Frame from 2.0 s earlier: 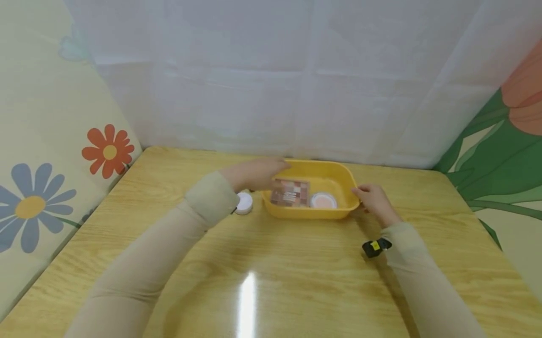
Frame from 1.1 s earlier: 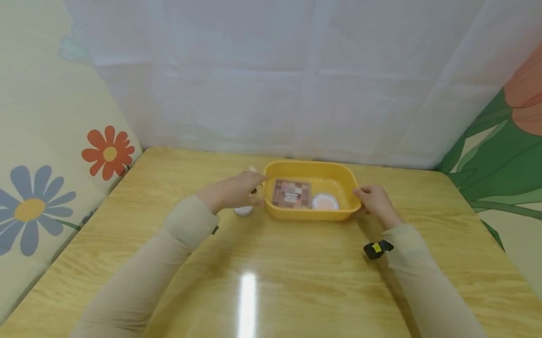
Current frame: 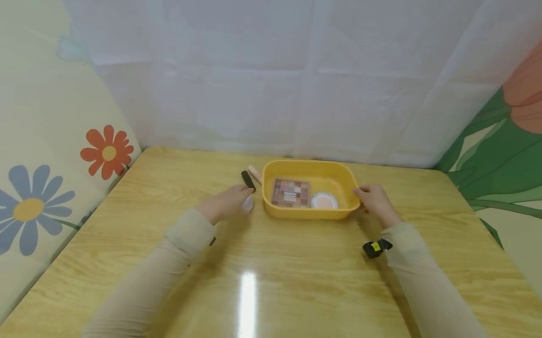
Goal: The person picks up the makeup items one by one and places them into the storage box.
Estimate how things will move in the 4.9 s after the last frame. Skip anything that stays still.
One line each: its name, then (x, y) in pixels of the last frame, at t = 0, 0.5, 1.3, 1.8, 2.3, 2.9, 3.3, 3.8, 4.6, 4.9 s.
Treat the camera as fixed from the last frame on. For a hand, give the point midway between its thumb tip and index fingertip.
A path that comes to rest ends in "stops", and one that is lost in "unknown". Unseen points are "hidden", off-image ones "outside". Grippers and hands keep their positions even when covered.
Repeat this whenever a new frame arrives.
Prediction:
small white round jar: (246, 204) (246, 205) (246, 205) (246, 199) (252, 189) (270, 184) (278, 182) (286, 182) (296, 181) (300, 182)
left hand: (253, 200) (254, 204) (255, 203) (254, 201) (260, 188) (278, 185) (286, 185) (295, 184) (305, 184) (308, 186)

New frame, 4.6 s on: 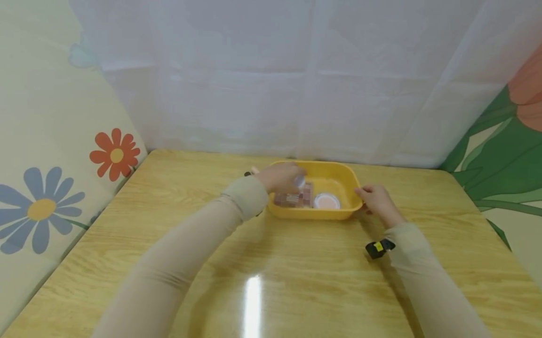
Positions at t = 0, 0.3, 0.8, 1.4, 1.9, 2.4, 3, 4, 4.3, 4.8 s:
small white round jar: (298, 181) (302, 183) (308, 182) (315, 181) (322, 183) (320, 181) (322, 180) (327, 186) stops
left hand: (307, 184) (310, 187) (316, 187) (321, 184) (327, 183) (324, 181) (327, 181) (327, 190) (325, 191) (328, 187)

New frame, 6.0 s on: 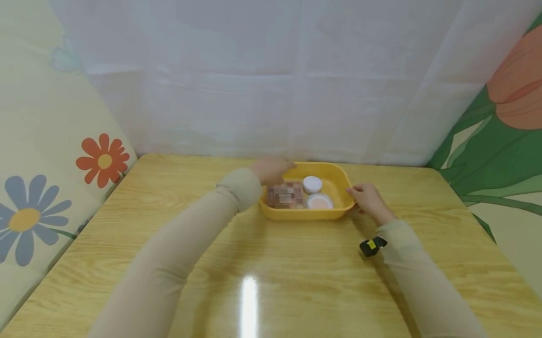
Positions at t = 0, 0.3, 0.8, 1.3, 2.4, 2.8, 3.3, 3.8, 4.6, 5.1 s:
pale pink makeup tube: (252, 175) (252, 175) (252, 175) (252, 175) (255, 178) hidden hidden hidden (243, 164) (235, 165)
black makeup tube: (249, 182) (249, 182) (249, 182) (249, 182) (249, 182) (249, 182) hidden hidden (223, 198) (214, 205)
left hand: (292, 173) (289, 174) (278, 171) (268, 164) (260, 176) (257, 179) (255, 183) (258, 185) (245, 166) (236, 168)

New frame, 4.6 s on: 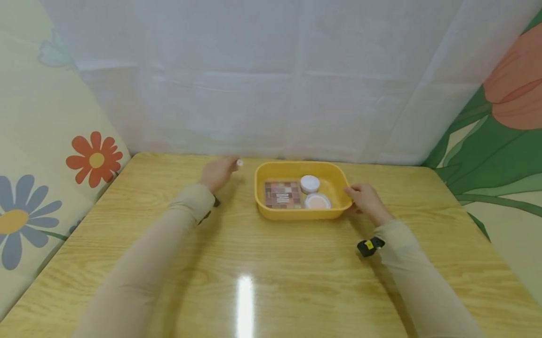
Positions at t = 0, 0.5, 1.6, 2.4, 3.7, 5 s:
pale pink makeup tube: (239, 163) (230, 165) (233, 163) (243, 157) (257, 158) (268, 163)
black makeup tube: (216, 202) (206, 208) hidden hidden hidden hidden
left hand: (241, 165) (232, 168) (236, 166) (247, 158) (260, 163) (272, 167)

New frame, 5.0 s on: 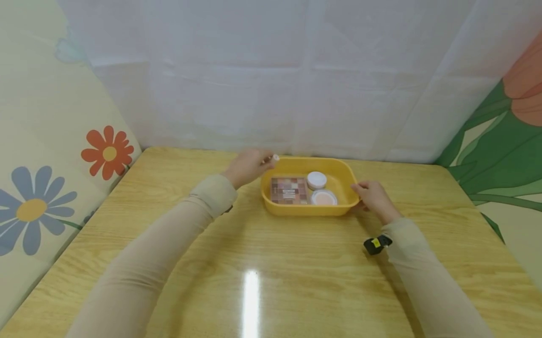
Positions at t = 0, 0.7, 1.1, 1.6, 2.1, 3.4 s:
pale pink makeup tube: (274, 159) (285, 160) (293, 161) (297, 165) (299, 168) hidden
left hand: (278, 164) (286, 166) (293, 166) (299, 169) stops

